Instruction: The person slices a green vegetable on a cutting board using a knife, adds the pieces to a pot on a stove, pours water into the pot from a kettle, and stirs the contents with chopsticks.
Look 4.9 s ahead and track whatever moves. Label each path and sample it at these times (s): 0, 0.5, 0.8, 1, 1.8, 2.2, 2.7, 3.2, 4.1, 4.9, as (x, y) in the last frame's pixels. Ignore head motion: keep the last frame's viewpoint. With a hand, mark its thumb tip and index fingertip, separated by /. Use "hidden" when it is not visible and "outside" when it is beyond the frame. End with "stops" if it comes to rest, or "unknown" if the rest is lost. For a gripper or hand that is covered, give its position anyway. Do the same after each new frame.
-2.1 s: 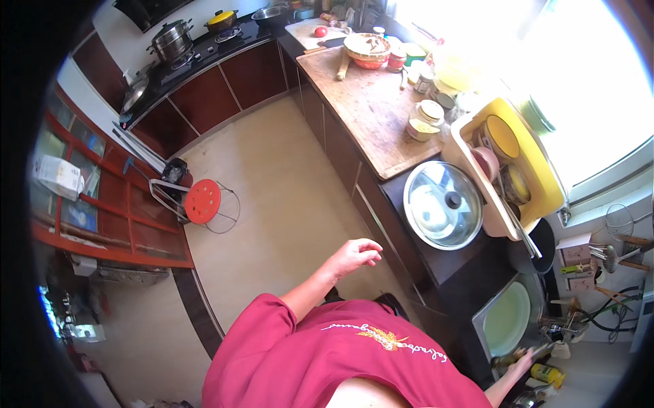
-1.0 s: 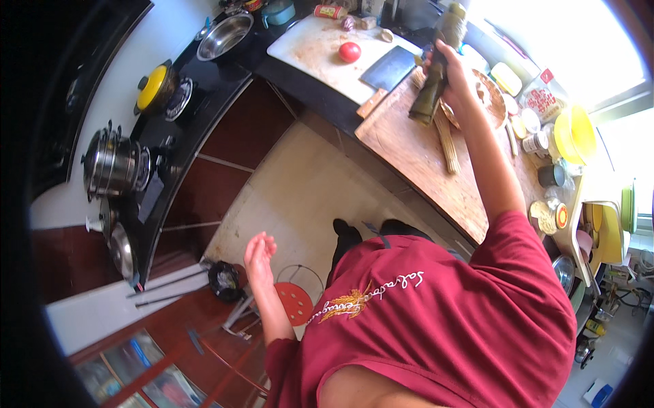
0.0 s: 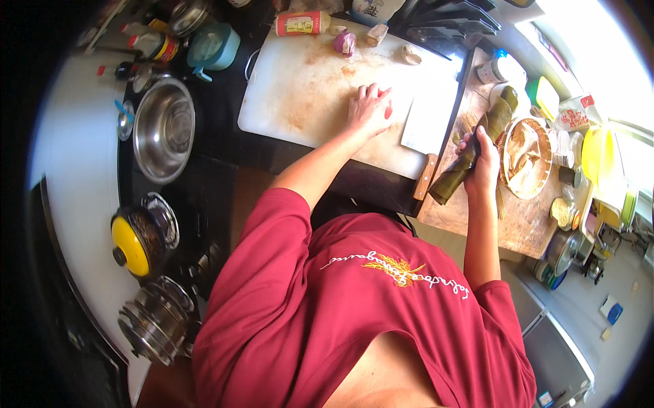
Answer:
rolled green kelp: (475, 146) (413, 127) (363, 114) (355, 108) (339, 107) (341, 106) (350, 102) (359, 101) (372, 101) (376, 102)
red tomato: (382, 107) (311, 51) (301, 47) stops
cleaver with wooden handle: (428, 124) (428, 124) (428, 124) (428, 124) (428, 124) (428, 124) (428, 124) (428, 124) (423, 125) (406, 181)
left hand: (390, 117)/(392, 88) (315, 64)/(320, 39) (342, 91)/(344, 64) (344, 125)/(348, 97) (314, 121)/(335, 101) (327, 120)/(336, 101) (350, 111)/(337, 108) (348, 107)/(341, 104) (347, 110)/(367, 103) (364, 114)/(367, 107)
right hand: (480, 127)/(474, 131) (422, 108)/(417, 113) (374, 99)/(361, 101) (362, 97)/(351, 97) (412, 105)/(403, 99) (412, 85)/(415, 75) (403, 99)/(408, 82) (427, 164)/(436, 149) (417, 168)/(443, 151) (415, 233)/(419, 221)

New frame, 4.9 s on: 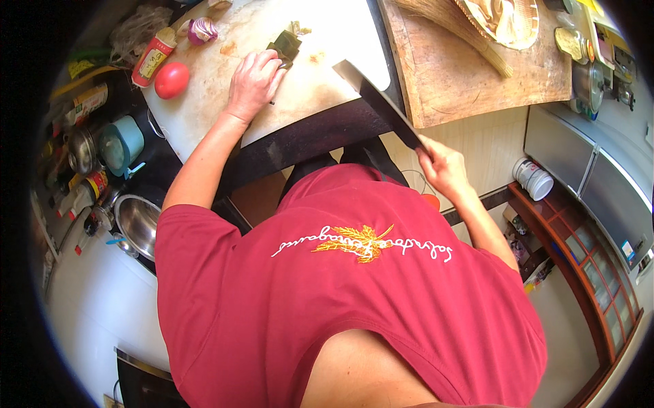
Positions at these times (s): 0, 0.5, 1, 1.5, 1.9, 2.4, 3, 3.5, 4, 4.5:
cleaver with wooden handle: (376, 100) (406, 90) (341, 36) (352, 29) (350, 29) (339, 39) (366, 46) (353, 37) (316, 60) (314, 60)
small kelp scraps: (298, 29) (298, 29) (298, 29) (309, 14) (311, 12) (317, 12) (316, 10) (310, 12) stops
left hand: (281, 71)/(278, 63) (283, 70)/(290, 54) (289, 65)/(294, 46) (288, 59)/(297, 32) (297, 55)/(311, 22) (300, 54)/(305, 30) (299, 52)/(309, 20) (297, 56)/(296, 42) (286, 56)/(289, 50) (288, 65)/(291, 53)
right hand: (420, 151)/(417, 135) (424, 149)/(424, 134) (374, 97)/(376, 90) (379, 91)/(385, 91) (385, 89)/(385, 78) (381, 83)/(383, 75) (406, 103)/(408, 100) (399, 96)/(400, 91) (378, 103)/(376, 91) (375, 105)/(372, 93)

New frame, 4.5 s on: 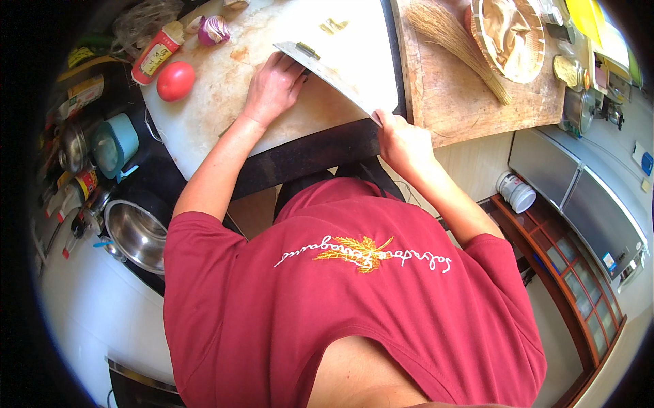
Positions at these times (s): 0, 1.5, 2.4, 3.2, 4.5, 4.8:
cleaver with wooden handle: (327, 75) (313, 67) (320, 76) (331, 83) (304, 62) (320, 66)
right hand: (383, 127)/(381, 115) (370, 116)/(368, 108) (376, 124)/(374, 118) (382, 132)/(382, 124) (359, 110)/(359, 106) (365, 114)/(368, 112)

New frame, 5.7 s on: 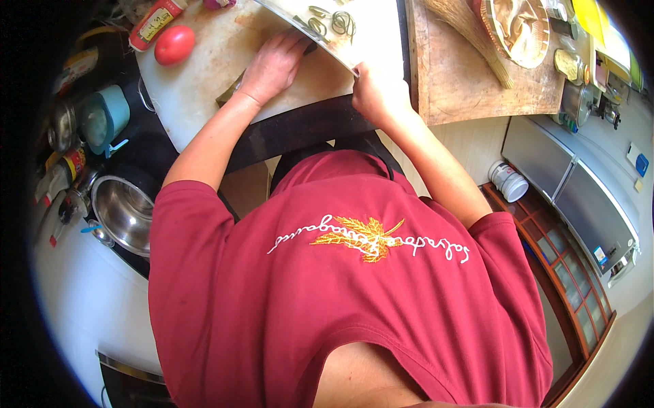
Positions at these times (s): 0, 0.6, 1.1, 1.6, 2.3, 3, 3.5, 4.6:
cleaver with wooden handle: (309, 34) (335, 56) (318, 37) (328, 52) (350, 45) (323, 44) (335, 59) (313, 39)
right hand: (362, 82)/(362, 80) (386, 108)/(386, 103) (366, 85)/(369, 81) (381, 104)/(381, 99) (389, 101)/(392, 98) (374, 97)/(375, 90) (386, 108)/(387, 104) (360, 87)/(365, 82)

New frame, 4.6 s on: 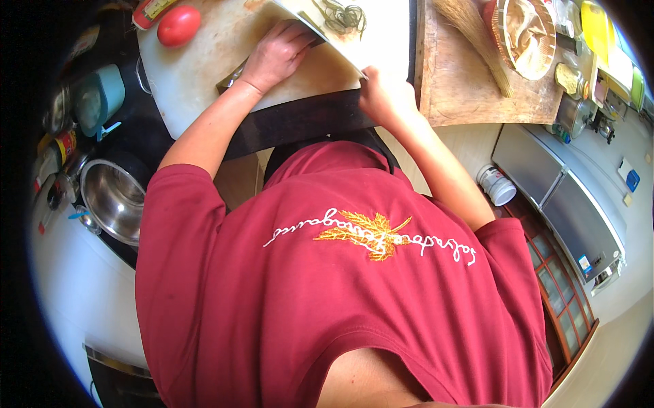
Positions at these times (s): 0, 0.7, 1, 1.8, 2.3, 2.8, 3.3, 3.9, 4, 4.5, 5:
cleaver with wooden handle: (321, 31) (341, 53) (320, 35) (335, 44) (340, 32) (324, 45) (333, 34) (315, 40) (307, 32) (319, 42) (304, 28)
left hand: (305, 45)/(315, 35) (305, 46)/(312, 36) (305, 47)/(313, 37) (305, 46)/(310, 38) (296, 54)/(310, 39) stops
right hand: (364, 82)/(369, 78) (388, 105)/(394, 106) (363, 85)/(371, 84) (377, 98)/(385, 97) (366, 70)/(374, 73) (368, 98)/(376, 96) (360, 74)/(369, 76) (356, 90)/(363, 87) (343, 75)/(352, 73) (363, 96)/(371, 94) (334, 68)/(344, 69)

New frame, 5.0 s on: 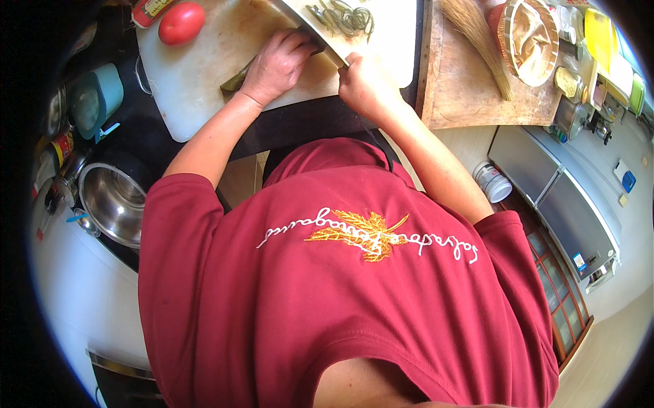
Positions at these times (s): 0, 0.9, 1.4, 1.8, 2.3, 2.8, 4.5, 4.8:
cleaver with wooden handle: (312, 29) (311, 32) (327, 45) (316, 43) (322, 44) (320, 47) (308, 42) (315, 52)
left hand: (302, 56)/(317, 45) (304, 57)/(312, 47) (298, 59)/(307, 50) (295, 62)/(306, 51) (299, 60)/(305, 51) (301, 60)/(310, 51) (293, 68)/(304, 56) (293, 67)/(305, 56)
right hand: (342, 71)/(352, 72) (342, 74)/(351, 74) (358, 93)/(367, 91) (356, 95)/(363, 92) (352, 85)/(363, 85) (361, 101)/(370, 98) (351, 89)/(362, 88) (359, 107)/(369, 104)

